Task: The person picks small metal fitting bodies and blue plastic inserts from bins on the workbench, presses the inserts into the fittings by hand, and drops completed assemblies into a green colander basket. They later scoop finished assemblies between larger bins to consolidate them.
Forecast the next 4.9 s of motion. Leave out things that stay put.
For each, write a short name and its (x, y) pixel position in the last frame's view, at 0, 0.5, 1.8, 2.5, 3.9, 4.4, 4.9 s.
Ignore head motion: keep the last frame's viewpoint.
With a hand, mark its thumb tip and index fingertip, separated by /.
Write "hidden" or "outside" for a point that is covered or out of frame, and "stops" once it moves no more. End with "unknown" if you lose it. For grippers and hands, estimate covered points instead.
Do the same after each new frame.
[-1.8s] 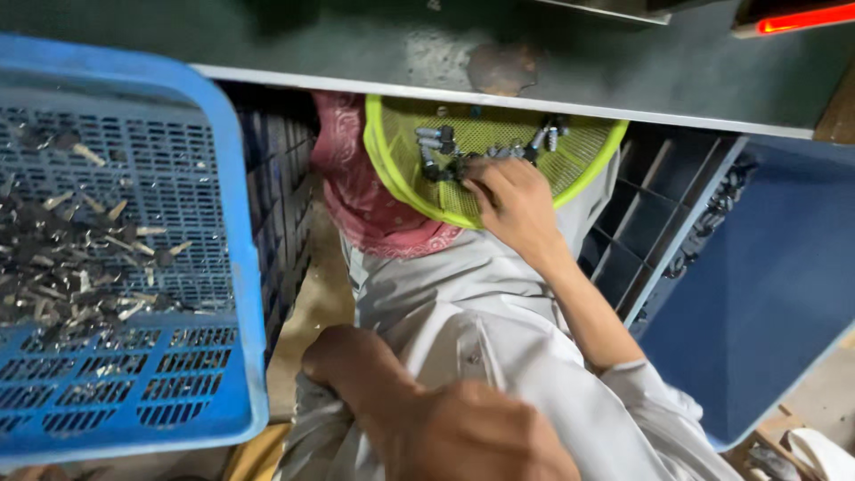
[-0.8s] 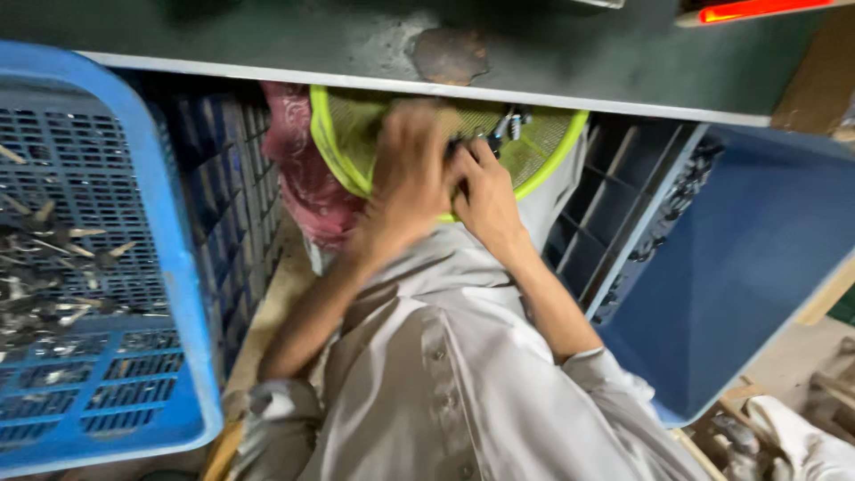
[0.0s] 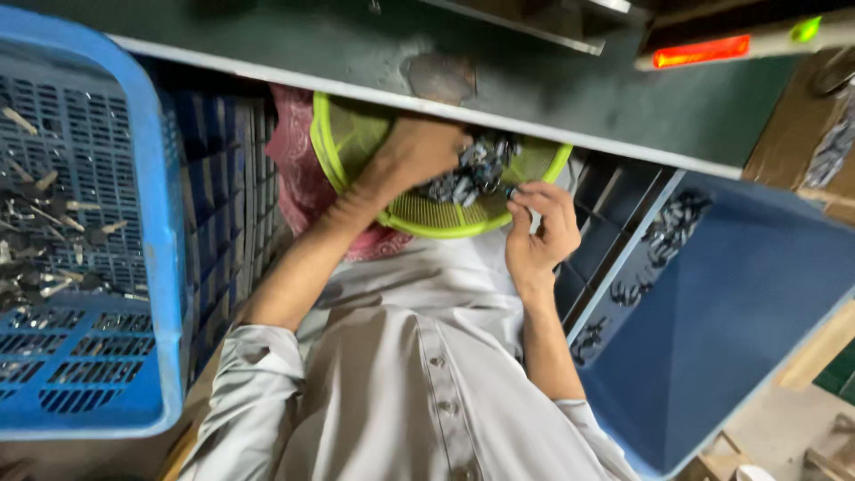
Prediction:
small metal cylinder with blue cap: (513, 192) (517, 205) (484, 207) hidden hidden hidden hidden
black-headed keys on ring: hidden hidden (413, 223) (393, 229) hidden hidden hidden
left hand: (468, 151)/(474, 125) (493, 163)/(509, 149) (455, 217)/(444, 215) (426, 228)/(425, 233) (239, 191)/(242, 167) (467, 176)/(472, 150) (413, 171)/(428, 166)
right hand: (516, 199)/(523, 200) (521, 206)/(532, 211) (474, 209)/(508, 202) outside (549, 47)/(595, 49) unknown

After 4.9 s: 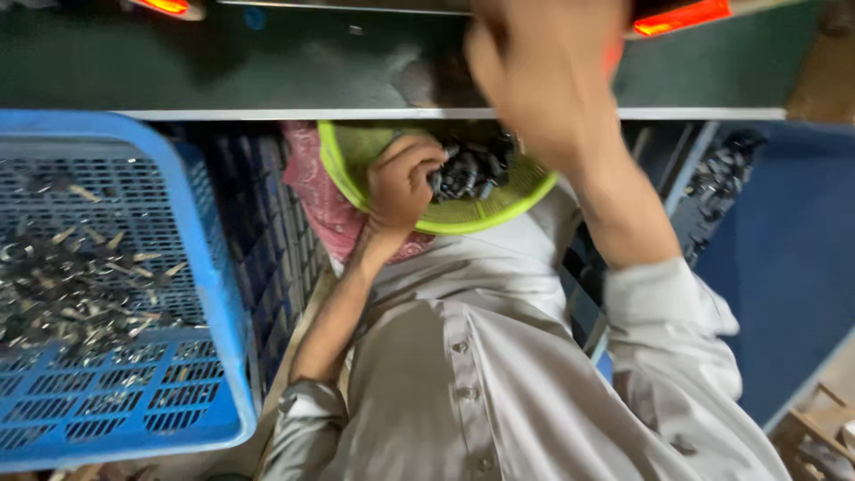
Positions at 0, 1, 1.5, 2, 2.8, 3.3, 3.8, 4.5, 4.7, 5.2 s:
small metal cylinder with blue cap: hidden (391, 205) (415, 216) (425, 202) (450, 190) hidden hidden hidden hidden hidden
black-headed keys on ring: hidden hidden (369, 233) (374, 219) (408, 197) hidden hidden hidden hidden hidden
small metal cylinder with blue cap: hidden hidden hidden hidden hidden hidden hidden (499, 166) (507, 126) hidden
black-headed keys on ring: hidden hidden hidden hidden hidden hidden hidden (436, 203) (396, 192) (394, 212)
left hand: (426, 166)/(439, 158) (400, 240)/(400, 223) (376, 228)/(395, 236) (392, 222)/(401, 217) (424, 202)/(419, 186) (450, 212)/(439, 182) (464, 166)/(467, 163) (456, 195)/(449, 191) (409, 194)/(415, 180) (415, 201)/(431, 208)

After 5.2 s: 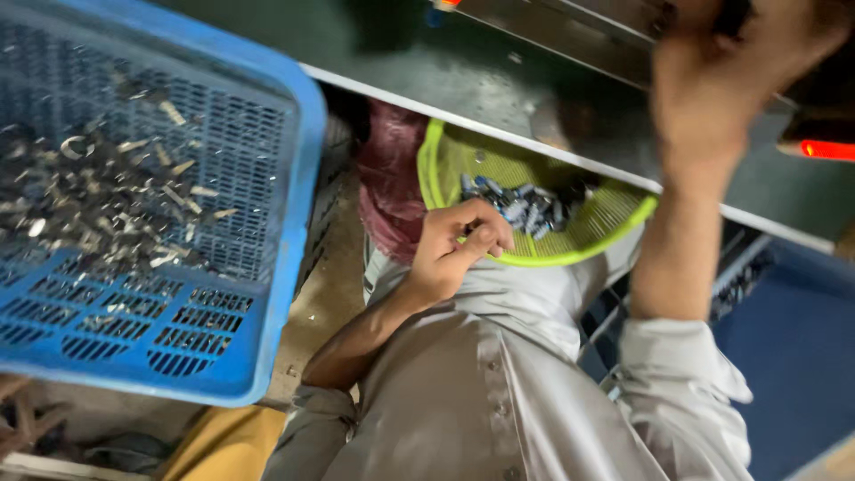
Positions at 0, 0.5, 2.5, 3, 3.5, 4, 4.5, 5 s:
black-headed keys on ring: (470, 232) (496, 223) hidden hidden hidden hidden hidden hidden
small metal cylinder with blue cap: hidden (535, 213) (701, 33) hidden hidden hidden hidden hidden
small metal cylinder with blue cap: hidden hidden hidden hidden hidden hidden (443, 256) (685, 215)
left hand: (498, 229)/(504, 239) (526, 226)/(521, 207) unknown
right hand: (713, 2)/outside (540, 209)/(540, 199) (673, 1)/outside (502, 220)/(501, 216) (500, 228)/(497, 221) (506, 214)/(505, 209) (520, 231)/(480, 213) (670, 212)/(661, 201)

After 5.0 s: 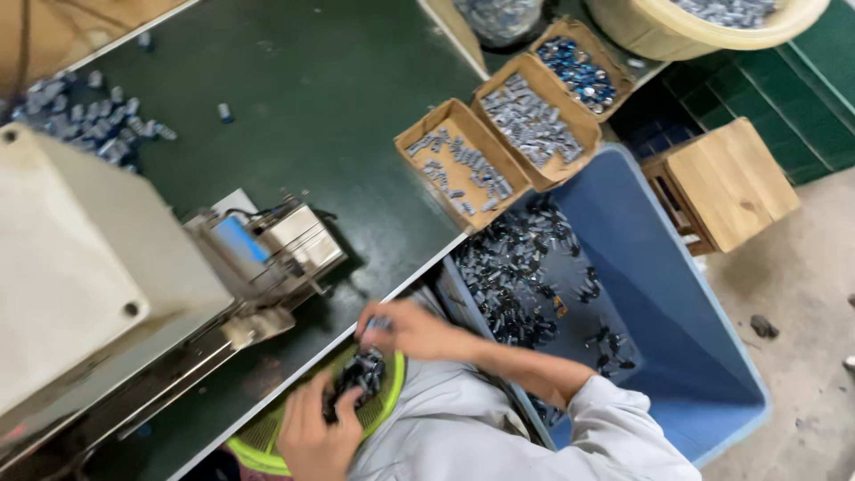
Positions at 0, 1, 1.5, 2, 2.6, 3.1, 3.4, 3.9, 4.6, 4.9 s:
small metal cylinder with blue cap: hidden hidden hidden hidden (332, 373) (283, 398) (285, 390) (293, 400) (296, 387) (315, 369)
left hand: (352, 385)/(327, 371) (364, 320)/(353, 296) (354, 314)/(354, 285) (343, 400)/(329, 393) (332, 385)/(326, 381) (272, 440)/(253, 438) (273, 433)/(256, 430) (286, 423)/(269, 423) (277, 414)/(267, 412) (272, 432)/(259, 431)

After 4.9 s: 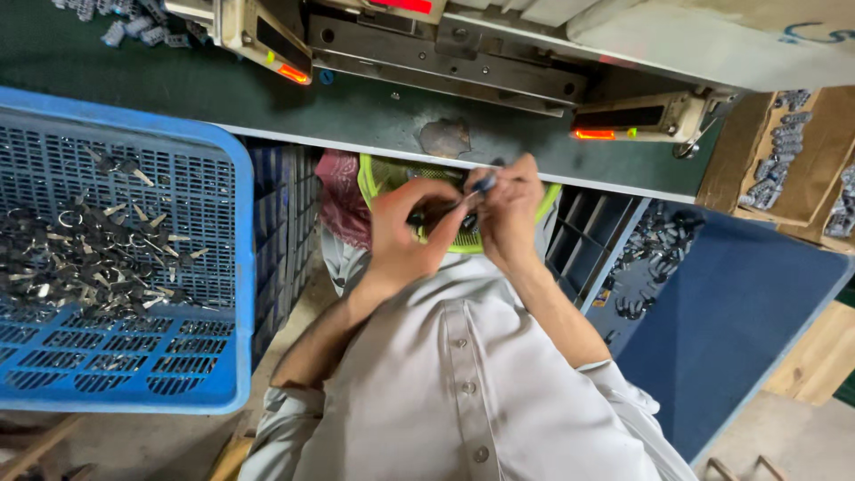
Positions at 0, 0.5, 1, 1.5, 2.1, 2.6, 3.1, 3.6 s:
black-headed keys on ring: (434, 210) (394, 207) (370, 202) (409, 198) hidden hidden hidden hidden
small metal cylinder with blue cap: hidden hidden hidden (446, 191) (467, 175) hidden hidden hidden
left hand: (458, 211)/(451, 200) (405, 202)/(412, 201) (379, 187)/(387, 194) (427, 201)/(421, 189) (258, 243)/(251, 235) (445, 200)/(432, 204) (466, 194)/(476, 173) (469, 216)/(461, 205)
right hand: (479, 185)/(502, 179) (508, 59)/(507, 50) (477, 138)/(463, 118) (448, 195)/(456, 182) (466, 186)/(474, 162) (505, 26)/(495, 22) (484, 127)/(476, 121) (476, 220)/(488, 202)

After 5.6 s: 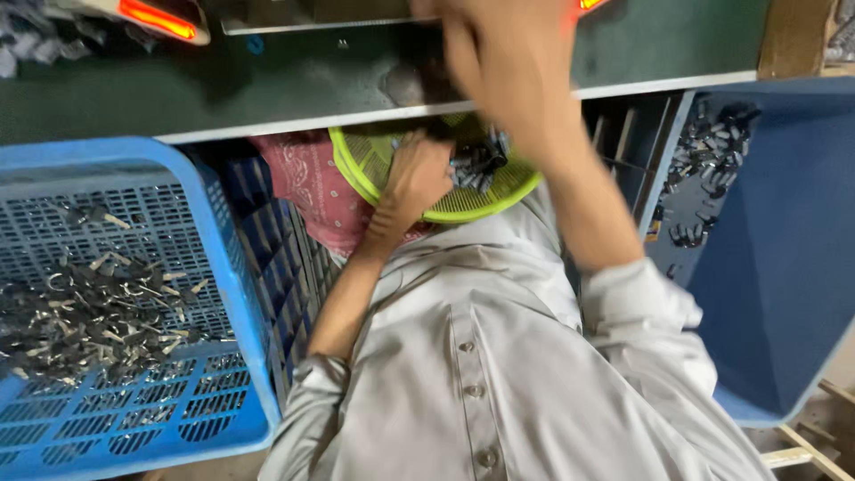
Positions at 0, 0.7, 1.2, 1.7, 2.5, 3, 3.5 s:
black-headed keys on ring: hidden (423, 177) (380, 174) (382, 183) (390, 193) hidden hidden
left hand: (451, 169)/(449, 152) (448, 173)/(442, 167) (387, 173)/(393, 172) (387, 187)/(399, 191) (400, 199)/(397, 187) (410, 167)/(416, 153) (420, 184)/(407, 177)
right hand: (476, 72)/(470, 76) (463, 167)/(485, 155) (465, 19)/(460, 15) outside (444, 165)/(463, 141) unknown

